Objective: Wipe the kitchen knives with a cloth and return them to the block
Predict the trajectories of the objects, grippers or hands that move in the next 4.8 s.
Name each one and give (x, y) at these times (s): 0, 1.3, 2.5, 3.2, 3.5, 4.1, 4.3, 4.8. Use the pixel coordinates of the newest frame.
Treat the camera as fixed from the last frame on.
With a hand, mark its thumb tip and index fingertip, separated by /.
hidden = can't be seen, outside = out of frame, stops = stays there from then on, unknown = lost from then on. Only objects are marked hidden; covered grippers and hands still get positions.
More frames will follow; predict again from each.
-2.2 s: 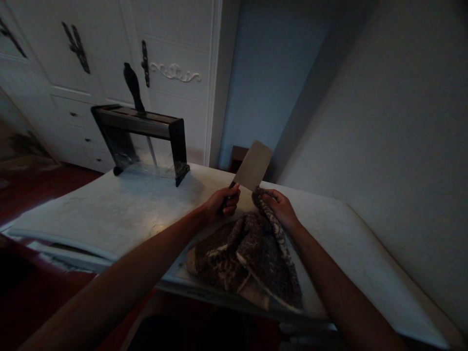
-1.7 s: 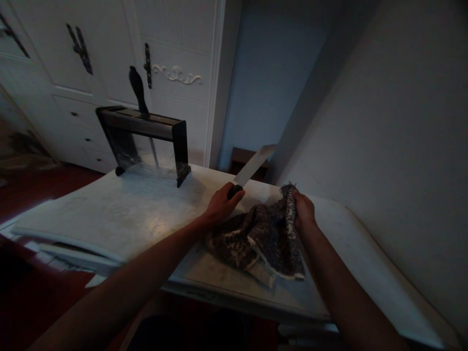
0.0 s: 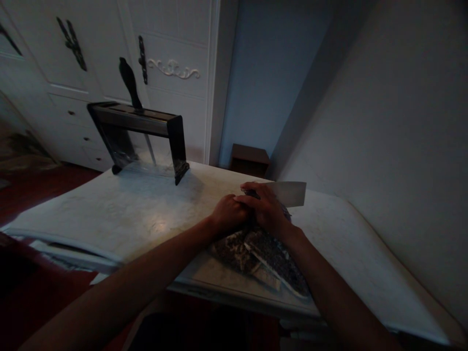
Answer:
steel cleaver with black handle: hidden (267, 192) (260, 191) (252, 177) (259, 179) (262, 173) (262, 174) (255, 171)
dark patterned cloth: (262, 250) (265, 241) (279, 231) (274, 234) (270, 235) (250, 265) (250, 267) (271, 223)
right hand: (248, 202)/(233, 199) (288, 188)/(283, 179) (301, 182)/(299, 178) (295, 184)/(295, 183) (299, 180)/(301, 180) (262, 189)/(267, 188) (258, 190)/(263, 190) (303, 184)/(308, 189)

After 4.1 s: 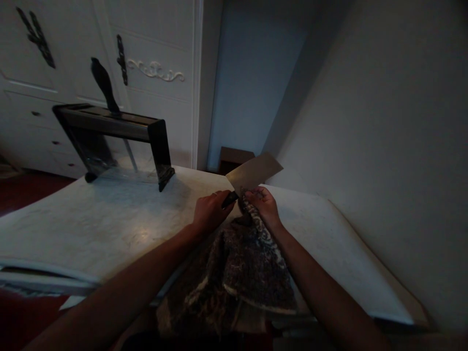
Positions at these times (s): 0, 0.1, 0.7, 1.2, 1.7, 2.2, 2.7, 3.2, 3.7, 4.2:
steel cleaver with black handle: (248, 176) (248, 177) (240, 175) (239, 165) (227, 164) (243, 165) (248, 170) (244, 168) (257, 172) (253, 173)
dark patterned cloth: (238, 270) (238, 273) (259, 225) (259, 222) (259, 217) (234, 229) (238, 230) (242, 224) (238, 230) (240, 229)
left hand: (232, 203)/(230, 197) (232, 203)/(230, 198) (233, 192)/(230, 202) (225, 184)/(233, 193) (211, 178)/(224, 191) (226, 182)/(235, 198) (227, 183)/(232, 207) (228, 182)/(233, 202) (237, 192)/(238, 206) (230, 187)/(232, 209)
right hand: (248, 192)/(253, 191) (244, 194)/(250, 193) (287, 185)/(292, 191) (262, 195)/(267, 184) (279, 180)/(281, 185) (236, 207)/(229, 188) (238, 201)/(236, 193) (257, 193)/(263, 186) (245, 198)/(242, 190) (244, 201)/(238, 193)

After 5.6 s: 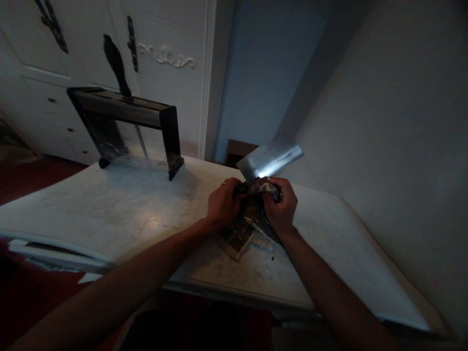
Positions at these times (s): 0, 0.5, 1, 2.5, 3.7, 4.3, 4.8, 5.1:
steel cleaver with black handle: (261, 164) (272, 172) (270, 172) (266, 172) stops
right hand: (267, 190)/(267, 183) (261, 188)/(258, 182) (256, 192)/(250, 184) (255, 196)/(250, 192) stops

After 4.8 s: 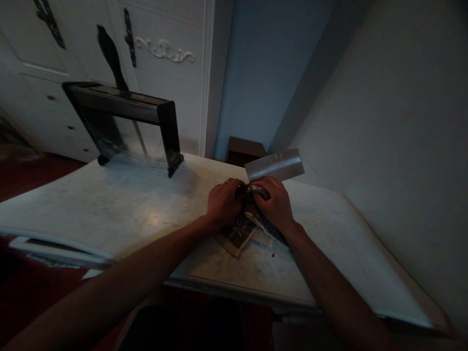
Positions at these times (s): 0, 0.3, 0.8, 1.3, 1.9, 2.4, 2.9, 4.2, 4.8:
steel cleaver with black handle: (266, 169) (266, 168) (266, 168) (266, 169) (264, 167) (258, 173) (257, 169) (257, 169) (253, 179)
dark patterned cloth: (250, 218) (250, 219) (250, 219) (250, 218) (253, 215) (261, 212) (263, 210) (256, 216) (263, 211)
right hand: (256, 192)/(251, 187) (256, 192)/(251, 187) (256, 193)/(250, 187) (256, 192)/(251, 187) (266, 186)/(261, 179) (282, 178)/(280, 173) (288, 179)/(286, 182) (259, 188)/(261, 179) (276, 180)/(279, 173)

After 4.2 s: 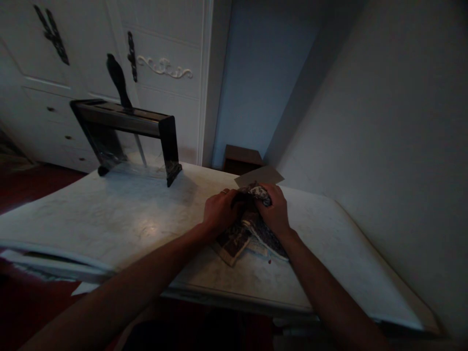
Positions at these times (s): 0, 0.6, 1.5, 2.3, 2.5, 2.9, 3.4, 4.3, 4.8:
steel cleaver with black handle: (253, 177) (249, 187) stops
dark patterned cloth: (253, 223) (259, 219) stops
right hand: (255, 196)/(257, 187) (271, 188)/(274, 181) (278, 186)/(283, 187) stops

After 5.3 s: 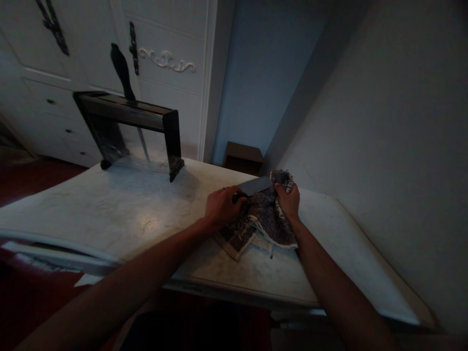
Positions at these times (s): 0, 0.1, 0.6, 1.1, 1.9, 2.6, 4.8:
steel cleaver with black handle: (251, 186) (251, 186) (251, 186) (251, 186) (251, 187) (251, 186) (261, 183)
dark patterned cloth: (264, 214) (264, 213) (264, 213) (264, 214) (263, 214) (264, 215) (260, 223)
right hand: (277, 183)/(283, 185) (277, 183)/(283, 185) (278, 183)/(283, 186) (277, 184)/(283, 186) (277, 183)/(282, 185) (277, 183)/(282, 186) (278, 182)/(273, 184)

